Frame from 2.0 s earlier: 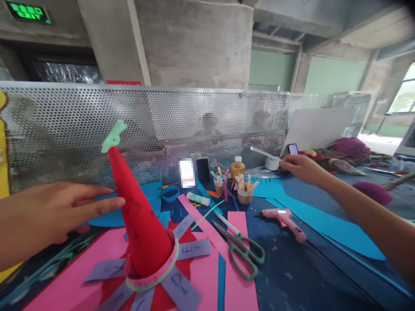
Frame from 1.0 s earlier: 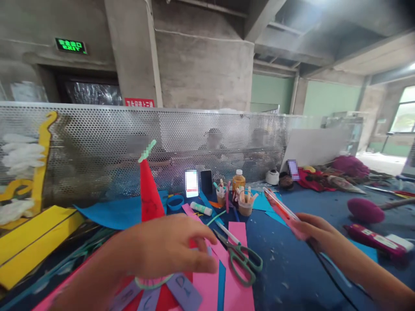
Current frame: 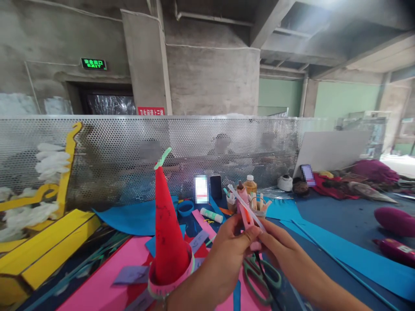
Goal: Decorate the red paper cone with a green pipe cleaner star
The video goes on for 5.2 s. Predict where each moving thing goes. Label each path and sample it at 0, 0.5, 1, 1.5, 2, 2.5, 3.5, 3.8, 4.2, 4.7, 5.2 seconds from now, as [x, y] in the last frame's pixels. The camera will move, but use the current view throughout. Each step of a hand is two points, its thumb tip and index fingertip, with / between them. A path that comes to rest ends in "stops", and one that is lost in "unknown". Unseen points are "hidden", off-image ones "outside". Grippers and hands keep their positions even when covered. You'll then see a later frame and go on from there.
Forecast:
red paper cone hat with green star: [169, 237] [169, 237] [169, 237] [169, 237] [169, 237] [169, 237] [169, 237] [169, 237] [172, 238] [124, 221] [135, 223]
pink hot glue gun: [248, 219] [236, 210] [236, 209] [238, 210] [243, 212] [239, 206] [253, 206] [255, 209] [261, 214] [275, 214] [271, 239]
clear hot glue stick: [247, 208] [270, 213] [273, 217] [278, 217] [279, 223] [285, 220] [289, 217] [297, 220] [305, 230] [325, 240] [335, 276]
left hand: [264, 224]/[259, 216] [240, 215]/[244, 218] [238, 208]/[243, 222] [249, 217]/[246, 220] [253, 223]/[249, 219] [249, 214]/[246, 213] [247, 239]/[241, 248] [157, 163]/[137, 158] [180, 170]/[179, 176] [200, 200]/[199, 202] [212, 218]/[208, 220]
right hand: [255, 226]/[244, 218] [289, 236]/[276, 226] [295, 236]/[283, 226] [303, 231]/[288, 223] [296, 234]/[282, 229] [304, 238]/[293, 232] [254, 212]/[251, 222] [254, 217]/[249, 224] [254, 219]/[247, 227] [263, 217]/[258, 227] [257, 238]/[253, 236]

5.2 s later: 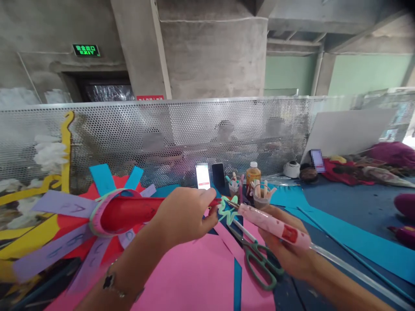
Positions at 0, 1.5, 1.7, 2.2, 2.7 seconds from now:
pink hot glue gun: [275, 227] [266, 230] stops
clear hot glue stick: [350, 270] [326, 275] [328, 274] [331, 275] [330, 270]
right hand: [260, 227]/[255, 225] [256, 235]/[255, 231] [257, 231]/[253, 230] [256, 231]/[257, 235] [256, 230]/[258, 237]

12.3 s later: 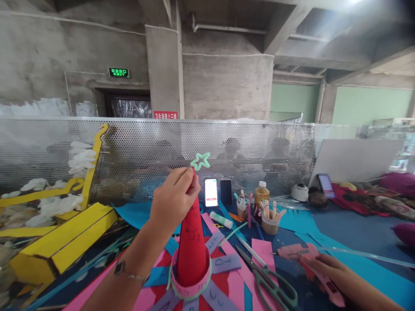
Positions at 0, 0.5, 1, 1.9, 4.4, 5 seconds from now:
red paper cone hat with green star: [192, 242] [195, 240] [195, 240] [198, 240] [186, 231] [187, 234]
clear hot glue stick: hidden [367, 255] [368, 256] [368, 256] [367, 262] [343, 259]
left hand: [193, 177]/[196, 172] [194, 178]/[196, 173] [195, 178]/[194, 173] [193, 176]/[195, 172] [197, 208]/[188, 206] [201, 203]/[185, 206]

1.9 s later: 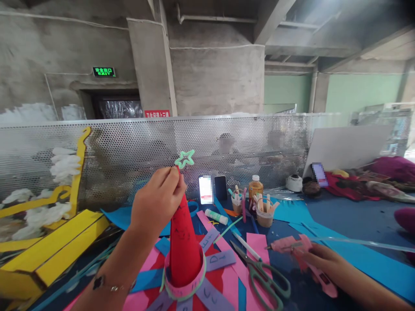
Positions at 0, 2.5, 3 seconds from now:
red paper cone hat with green star: [184, 242] [174, 233] [176, 236]
clear hot glue stick: [357, 243] [356, 249] [334, 247]
left hand: [178, 176]/[180, 172] [185, 209]/[177, 207] [189, 203]/[174, 207]
right hand: [292, 249]/[302, 262] [294, 235]/[313, 256] [245, 243]/[246, 239]

